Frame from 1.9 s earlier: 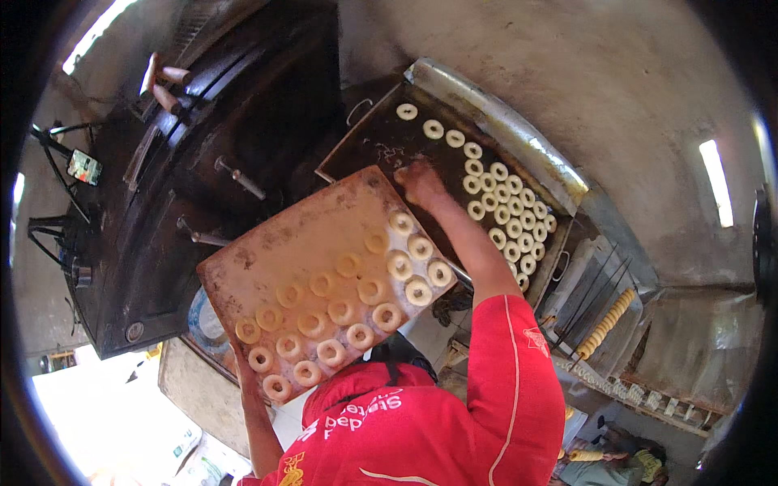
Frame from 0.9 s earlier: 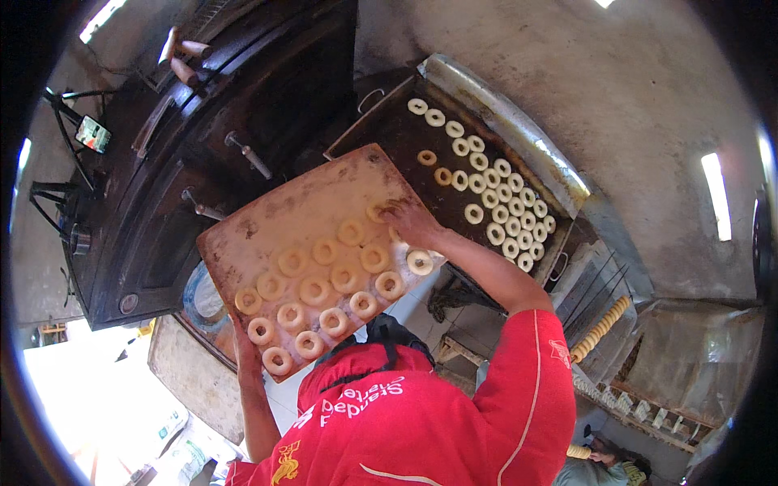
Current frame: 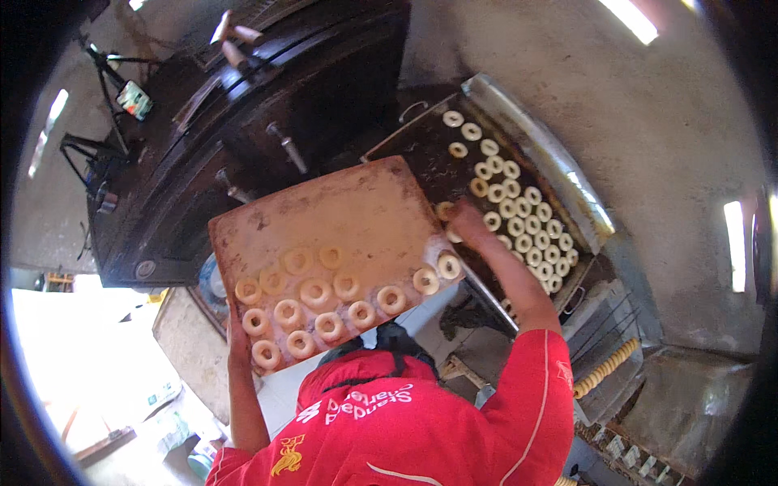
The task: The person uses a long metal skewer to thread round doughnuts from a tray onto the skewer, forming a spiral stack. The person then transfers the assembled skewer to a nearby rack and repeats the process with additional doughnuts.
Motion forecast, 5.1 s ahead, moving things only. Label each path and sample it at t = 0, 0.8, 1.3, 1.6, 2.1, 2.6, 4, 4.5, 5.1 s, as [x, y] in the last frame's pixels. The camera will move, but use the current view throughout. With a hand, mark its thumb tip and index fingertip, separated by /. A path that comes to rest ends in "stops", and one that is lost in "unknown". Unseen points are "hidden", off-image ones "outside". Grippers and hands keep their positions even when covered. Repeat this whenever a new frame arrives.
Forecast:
wooden dough board: [333, 255] [330, 258] [350, 253] [327, 261] [346, 249] [326, 262] [326, 262] [333, 252] [330, 254]
left hand: [231, 296]/[253, 290] [228, 301]/[251, 295] [255, 299]/[280, 291] [229, 310]/[252, 300] [260, 298]/[284, 296] [242, 308]/[269, 306] [227, 310]/[247, 303] [235, 295]/[257, 290] [236, 295]/[257, 291]
right hand: [452, 221]/[448, 215] [442, 218]/[438, 207] [363, 263]/[352, 248] [441, 209]/[439, 197] [351, 271]/[339, 257] [373, 248]/[367, 231] [442, 238]/[428, 231] [390, 305]/[370, 300] [400, 259]/[388, 250]

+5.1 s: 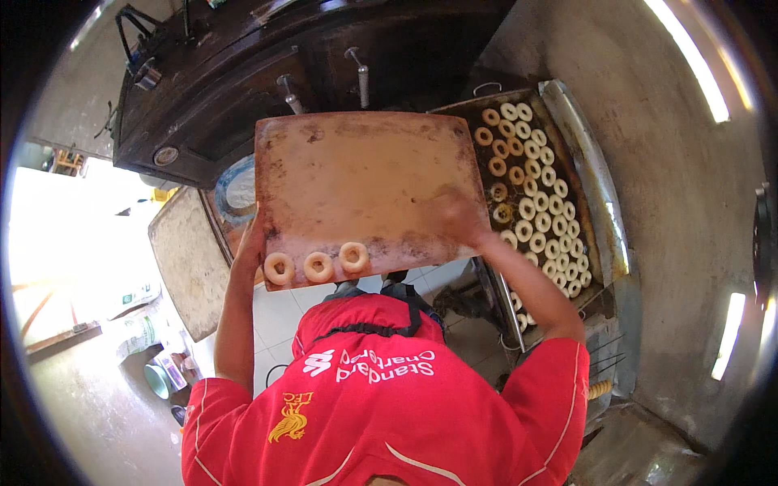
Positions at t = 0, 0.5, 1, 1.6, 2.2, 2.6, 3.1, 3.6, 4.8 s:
wooden dough board: [367, 194] [372, 195] [364, 192] [321, 228] [189, 304] [185, 267] hidden hidden [192, 262]
wooden dough board with rows of raw doughnuts: hidden hidden hidden hidden hidden hidden outside [360, 480] [397, 294]
raw ring doughnut: [280, 269] [280, 269] [280, 269] [466, 185] hidden hidden hidden hidden hidden
raw ring doughnut: [319, 266] [428, 190] hidden hidden hidden hidden hidden hidden hidden
left hand: [257, 207]/[278, 209] [261, 203]/[283, 205] [273, 202]/[290, 211] [225, 257]/[245, 249] [208, 364]/[212, 349] [219, 302]/[221, 293] [296, 315]/[296, 311] [374, 439]/[369, 435] [284, 272]/[312, 272]
right hand: [436, 220]/[427, 209] [426, 213]/[417, 196] [358, 249]/[358, 230] [477, 190]/[485, 179] [405, 294]/[411, 279] [376, 359]/[384, 352] [326, 477]/[328, 483] outside/[320, 480] [379, 359]/[377, 343]

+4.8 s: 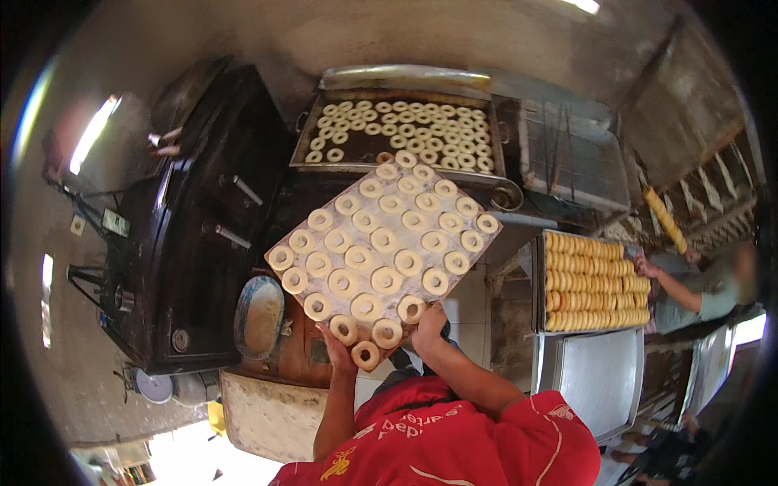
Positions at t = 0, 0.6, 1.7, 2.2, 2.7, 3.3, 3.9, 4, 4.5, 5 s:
wooden dough board with rows of raw doughnuts: [383, 253] [333, 267] [341, 281] [334, 269] [332, 277] [328, 284] [324, 283] [325, 279] [327, 270] [322, 352]
left hand: [314, 324]/[334, 313] [280, 315]/[294, 308] [278, 324]/[282, 316] [278, 311]/[288, 303] [279, 336]/[287, 326] [277, 339]/[284, 329] [272, 336]/[279, 327] [271, 333]/[278, 322] [280, 334]/[289, 324] [324, 443]/[323, 426]
right hand: [436, 300]/[424, 297] [356, 170]/[345, 157] [344, 165]/[332, 163] [318, 195]/[308, 191] [353, 161]/[341, 159] [349, 159]/[338, 157] [352, 164]/[342, 165] [350, 160]/[340, 159] [409, 217]/[400, 227] [371, 284]/[367, 291]

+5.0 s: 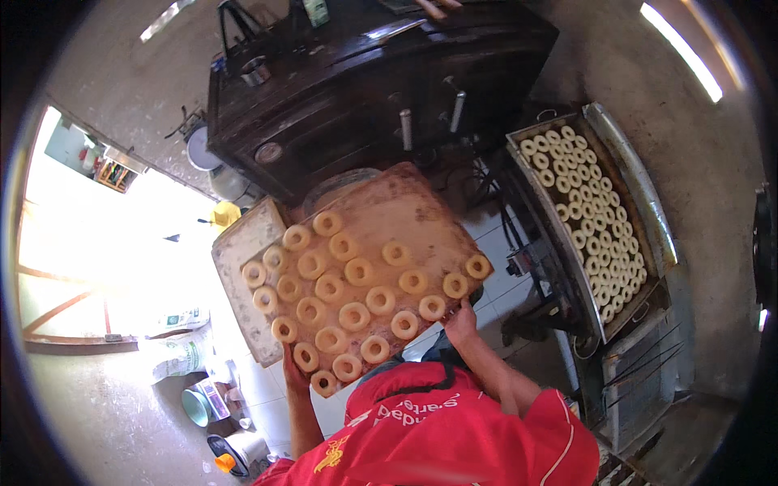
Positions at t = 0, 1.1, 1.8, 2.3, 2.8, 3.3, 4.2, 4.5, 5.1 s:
wooden dough board with rows of raw doughnuts: [362, 277] [270, 223] stops
long wooden frying stick: hidden hidden hidden hidden hidden hidden [558, 248] [588, 233] [579, 211]
thin dark frying stick: hidden hidden [399, 250] [399, 250] [399, 233] [403, 226] [471, 206] [434, 259] [454, 288]
left hand: [280, 343]/[295, 330] [304, 324]/[308, 316] [374, 307]/[371, 310] [378, 270]/[362, 256] [379, 264]/[371, 252] [387, 244]/[385, 234] [458, 233]/[463, 237] [425, 286]/[419, 285] [426, 294]/[416, 292]
right hand: [461, 292]/[451, 290] [467, 357]/[468, 357] [560, 355]/[560, 356] [503, 395]/[501, 393] [476, 396]/[479, 392] [476, 335]/[479, 332] [552, 277]/[553, 269] [595, 264]/[595, 258] [588, 237]/[587, 236]

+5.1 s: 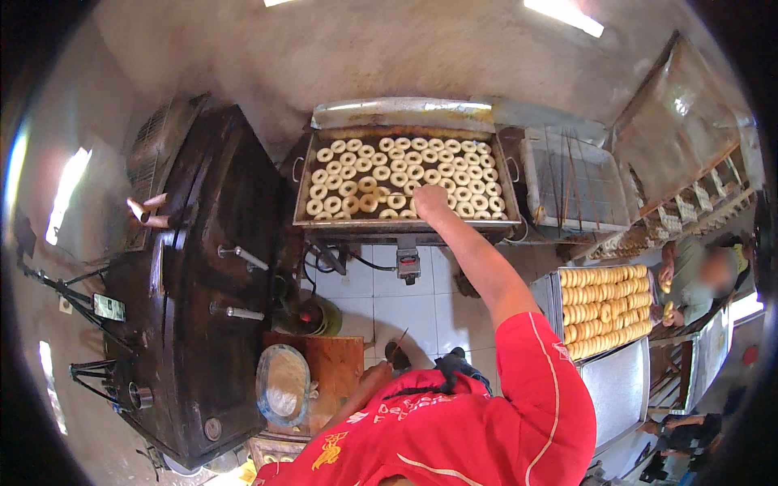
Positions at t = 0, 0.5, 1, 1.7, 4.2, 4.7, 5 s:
long wooden frying stick: [396, 196] [403, 208] [427, 250] [429, 261] [451, 249] [440, 253] [439, 250]
thin dark frying stick: [397, 345] [383, 327] [384, 327] [355, 313] [460, 250] [445, 253] [444, 252]
left hand: [391, 366]/[385, 370] [386, 343]/[381, 346] [385, 340]/[385, 345] [361, 325]/[368, 327] unknown
right hand: [423, 201]/[421, 200] [440, 232]/[437, 225] [444, 295]/[441, 293] [434, 298]/[428, 298] [462, 286]/[458, 289] [445, 283]/[442, 286] [446, 287]/[442, 290]

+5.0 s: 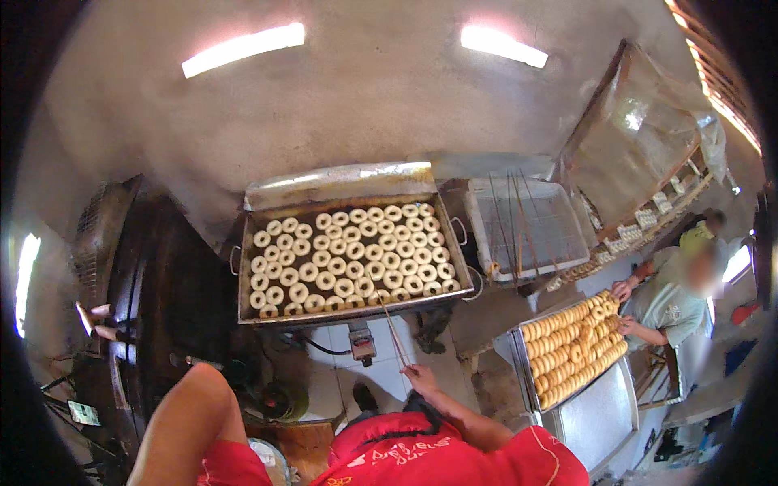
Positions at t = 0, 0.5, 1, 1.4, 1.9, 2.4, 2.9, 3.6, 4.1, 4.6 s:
long wooden frying stick: [393, 332] [382, 335] [412, 340] [469, 294] [452, 287] [459, 315] [438, 333] [479, 321] [491, 282] [495, 290]
thin dark frying stick: [397, 337] [378, 340] [340, 360] [339, 373] [340, 349] [341, 344] [362, 338] [370, 317] [432, 286] [428, 281]
right hand: [405, 369]/[403, 370] [387, 369]/[380, 370] [431, 380]/[426, 376] [503, 317]/[495, 307] [473, 296]/[467, 292] [479, 338]/[477, 329] [450, 372]/[446, 369] [495, 361]/[494, 346] [515, 290]/[513, 290] [520, 301]/[509, 293]

